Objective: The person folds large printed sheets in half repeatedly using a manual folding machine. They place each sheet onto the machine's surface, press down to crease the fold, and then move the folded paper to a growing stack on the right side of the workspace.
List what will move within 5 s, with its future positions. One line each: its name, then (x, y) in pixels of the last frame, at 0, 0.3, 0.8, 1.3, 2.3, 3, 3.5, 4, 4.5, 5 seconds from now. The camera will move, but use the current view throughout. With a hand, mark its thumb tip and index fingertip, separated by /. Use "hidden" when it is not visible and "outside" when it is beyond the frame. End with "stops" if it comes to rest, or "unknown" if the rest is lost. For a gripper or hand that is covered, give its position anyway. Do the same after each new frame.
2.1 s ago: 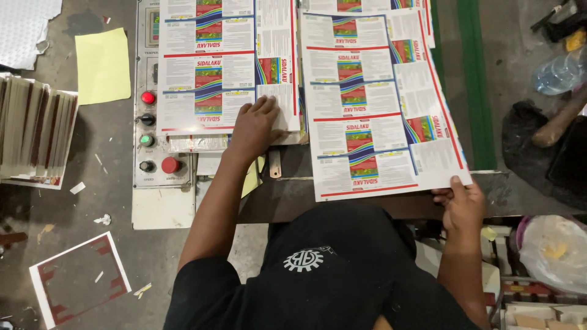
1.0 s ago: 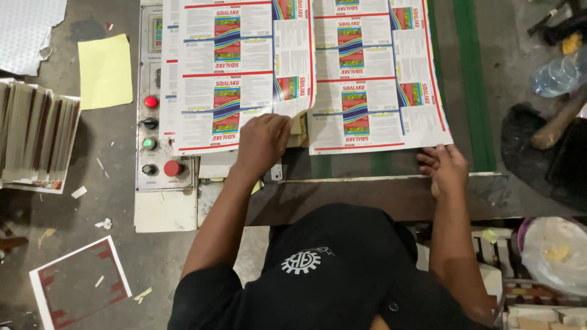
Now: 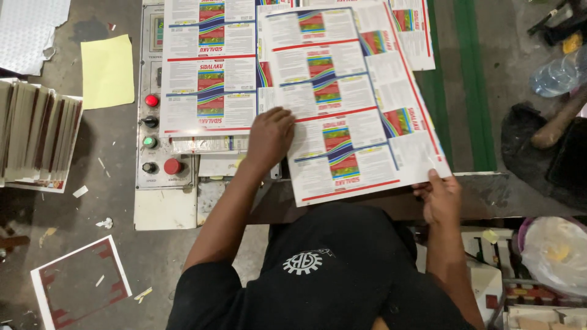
printed label sheet: (350, 103) (381, 109) (383, 110) (375, 63) (382, 12) (382, 12) hidden hidden hidden hidden
printed label sheet: (227, 55) (227, 55) (237, 52) (242, 66) (341, 101) (387, 111) (378, 73) (369, 24) stops
printed label sheet: hidden hidden hidden hidden (225, 53) (232, 54) (242, 61) (282, 99) (329, 104) (385, 109)
left hand: (294, 128)/(294, 119) (287, 136)/(279, 117) (267, 102)/(265, 104) (289, 123)/(286, 124) (296, 123)/(296, 119) (276, 107)/(276, 107) (286, 116)/(283, 118) (360, 174)/(353, 170) (314, 137)/(313, 135) (286, 133)/(279, 117)
right hand: (432, 170)/(428, 167) (453, 181)/(448, 177) (455, 184)/(450, 181) (435, 142)/(431, 137) (432, 167)/(430, 158) (463, 185)/(460, 177) (442, 151)/(440, 145) (379, 179)/(367, 167) (421, 169)/(418, 165) (463, 182)/(460, 178)

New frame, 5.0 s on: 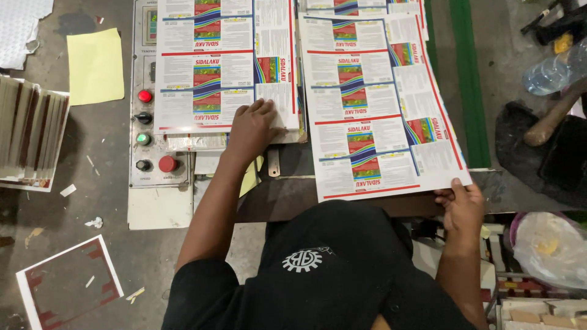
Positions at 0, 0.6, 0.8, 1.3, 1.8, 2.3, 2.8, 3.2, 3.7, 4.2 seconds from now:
printed label sheet: (381, 106) (379, 94) (375, 71) (381, 27) (381, 27) (381, 27) (381, 27) hidden hidden hidden
printed label sheet: (227, 53) (228, 48) (240, 55) (278, 93) (317, 101) (382, 105) (379, 99) (369, 69) (376, 8) (376, 8)
printed label sheet: hidden hidden hidden (193, 57) (193, 57) (193, 57) (224, 51) (222, 52) (200, 38) (277, 114)
left hand: (281, 131)/(274, 115) (276, 103)/(273, 106) (282, 115)/(280, 116) (352, 165)/(346, 163) (324, 140)/(318, 139) (278, 132)/(270, 109) (259, 101)/(259, 101) (261, 101)/(256, 104) (202, 77)/(207, 86) (353, 164)/(353, 161)
right hand: (456, 179)/(454, 175) (441, 168)/(440, 163) (436, 146)/(432, 141) (365, 180)/(363, 160) (401, 166)/(396, 164) (444, 178)/(441, 172) (432, 178)/(429, 173) (418, 143)/(414, 140) (402, 154)/(405, 142) (340, 178)/(334, 167)

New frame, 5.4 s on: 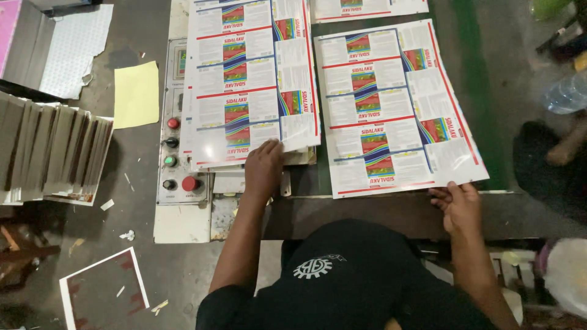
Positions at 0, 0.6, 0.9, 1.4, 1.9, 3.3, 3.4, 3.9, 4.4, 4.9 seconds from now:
printed label sheet: (394, 108) (389, 46) (389, 46) (389, 46) (389, 46) hidden hidden hidden hidden hidden
printed label sheet: (252, 78) (255, 83) (308, 97) (346, 102) (396, 116) (402, 39) (402, 39) (402, 39) (402, 39) hidden
printed label sheet: hidden hidden (249, 69) (249, 69) (249, 69) (315, 124) (323, 120) (402, 126) (399, 121) (386, 43)
printed label sheet: hidden hidden hidden hidden hidden (222, 79) (222, 79) (222, 79) (260, 81) (259, 80)
left hand: (281, 156)/(281, 147) (277, 146)/(275, 145) (337, 170)/(338, 161) (362, 190)/(363, 176) (286, 153)/(284, 129) (372, 194)/(368, 185) (360, 186)/(361, 176) (297, 158)/(293, 134) (287, 139)/(287, 138) (285, 141)/(283, 141)
right hand: (450, 183)/(447, 176) (418, 138)/(416, 132) (374, 168)/(370, 158) (389, 160)/(382, 157) (454, 186)/(452, 183) (379, 175)/(372, 169) (389, 172)/(384, 166) (459, 195)/(456, 190) (457, 196)/(454, 188) (438, 176)/(443, 166)

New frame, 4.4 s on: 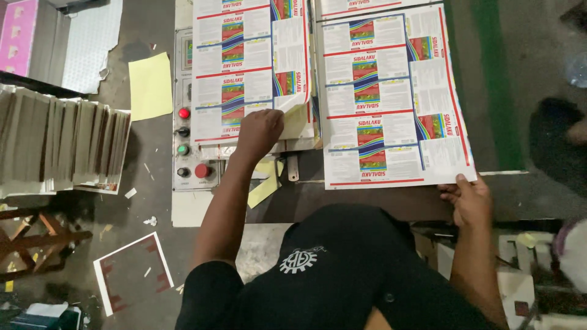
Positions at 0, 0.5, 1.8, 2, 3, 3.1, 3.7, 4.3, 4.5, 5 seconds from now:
printed label sheet: (393, 96) (379, 16) (379, 16) (379, 16) hidden hidden hidden hidden hidden hidden
printed label sheet: (249, 62) (242, 58) (406, 111) (410, 110) (404, 34) (404, 34) (404, 34) (404, 34) (404, 34) hidden
printed label sheet: hidden hidden (252, 67) (253, 66) (282, 95) (288, 99) (345, 102) (404, 110) (400, 108) (390, 77)
printed label sheet: hidden hidden hidden hidden (210, 70) (210, 70) (210, 70) (253, 68) (251, 65) (265, 79)
left hand: (282, 120)/(283, 119) (277, 121)/(275, 121) (293, 145)/(289, 130) (287, 131)/(287, 127) (334, 162)/(333, 158) (344, 168)/(344, 163) (309, 142)/(309, 134) (292, 129)/(292, 125) (280, 112)/(279, 111) (298, 134)/(296, 133)
right hand: (460, 175)/(458, 167) (440, 155)/(447, 144) (476, 184)/(473, 178) (475, 191)/(473, 184) (394, 169)/(391, 158) (377, 173)/(372, 162) (426, 166)/(420, 166) (475, 187)/(471, 183) (467, 188)/(463, 184) (449, 152)/(447, 147)

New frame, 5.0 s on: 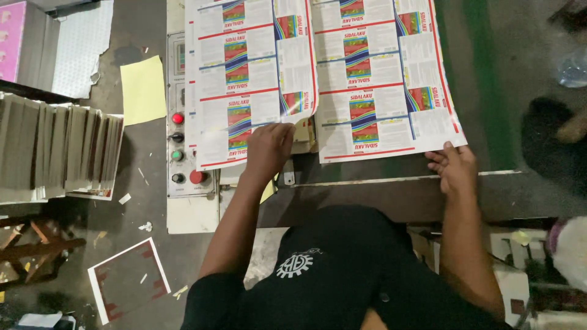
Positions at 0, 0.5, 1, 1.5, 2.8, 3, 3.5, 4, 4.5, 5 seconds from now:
printed label sheet: (383, 72) (387, 20) (387, 20) (387, 20) hidden hidden hidden hidden hidden hidden
printed label sheet: (255, 77) (287, 101) (336, 105) (395, 103) (395, 28) (395, 28) (395, 28) (395, 28) hidden hidden
printed label sheet: hidden (217, 68) (217, 68) (217, 68) (285, 95) (295, 100) (357, 103) (401, 104) (388, 81) (392, 34)
printed label sheet: hidden hidden hidden hidden (202, 71) (202, 71) (202, 71) (202, 71) (243, 58) (275, 95)
left hand: (292, 131)/(291, 130) (356, 172)/(354, 167) (318, 146)/(315, 136) (298, 143)/(292, 126) (348, 167)/(347, 164) (364, 180)/(362, 173) (304, 136)/(303, 128) (297, 138)/(296, 129) (285, 115)/(283, 116) (334, 156)/(331, 157)
right hand: (447, 145)/(444, 140) (376, 177)/(366, 167) (425, 165)/(419, 163) (474, 178)/(469, 174) (381, 173)/(374, 162) (370, 173)/(360, 165) (450, 164)/(449, 156) (484, 181)/(483, 171) (455, 154)/(453, 145) (405, 165)/(403, 155)

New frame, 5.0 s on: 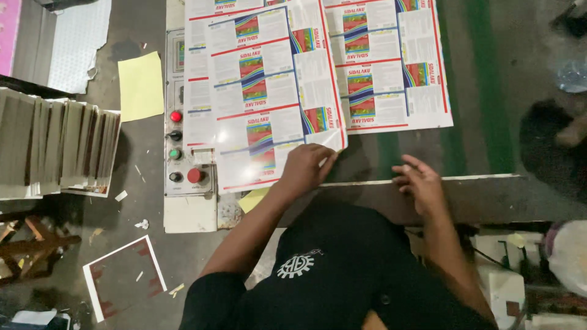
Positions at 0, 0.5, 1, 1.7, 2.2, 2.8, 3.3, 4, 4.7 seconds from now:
printed label sheet: (275, 96) (308, 101) (384, 102) (399, 98) (383, 38) (383, 38) (383, 38) (383, 38) hidden
printed label sheet: (198, 68) (198, 68) (198, 68) (248, 62) (245, 59) (278, 92) (316, 110) (399, 94) (379, 42)
printed label sheet: hidden hidden hidden hidden hidden (206, 75) (206, 75) (206, 75) (237, 64)
left hand: (334, 158)/(331, 159) (357, 165)/(353, 161) (304, 143)/(293, 117) (282, 112)/(281, 112) (270, 107)/(264, 108) (356, 151)/(355, 147) (345, 159)/(345, 148) (288, 140)/(288, 129) (267, 116)/(267, 117)
right hand: (406, 168)/(404, 157) (389, 170)/(383, 167) (464, 172)/(460, 169) (462, 176)/(459, 172) (452, 151)/(457, 141) (356, 179)/(356, 157) (400, 173)/(394, 170) (462, 177)/(460, 173) (435, 145)/(441, 136)

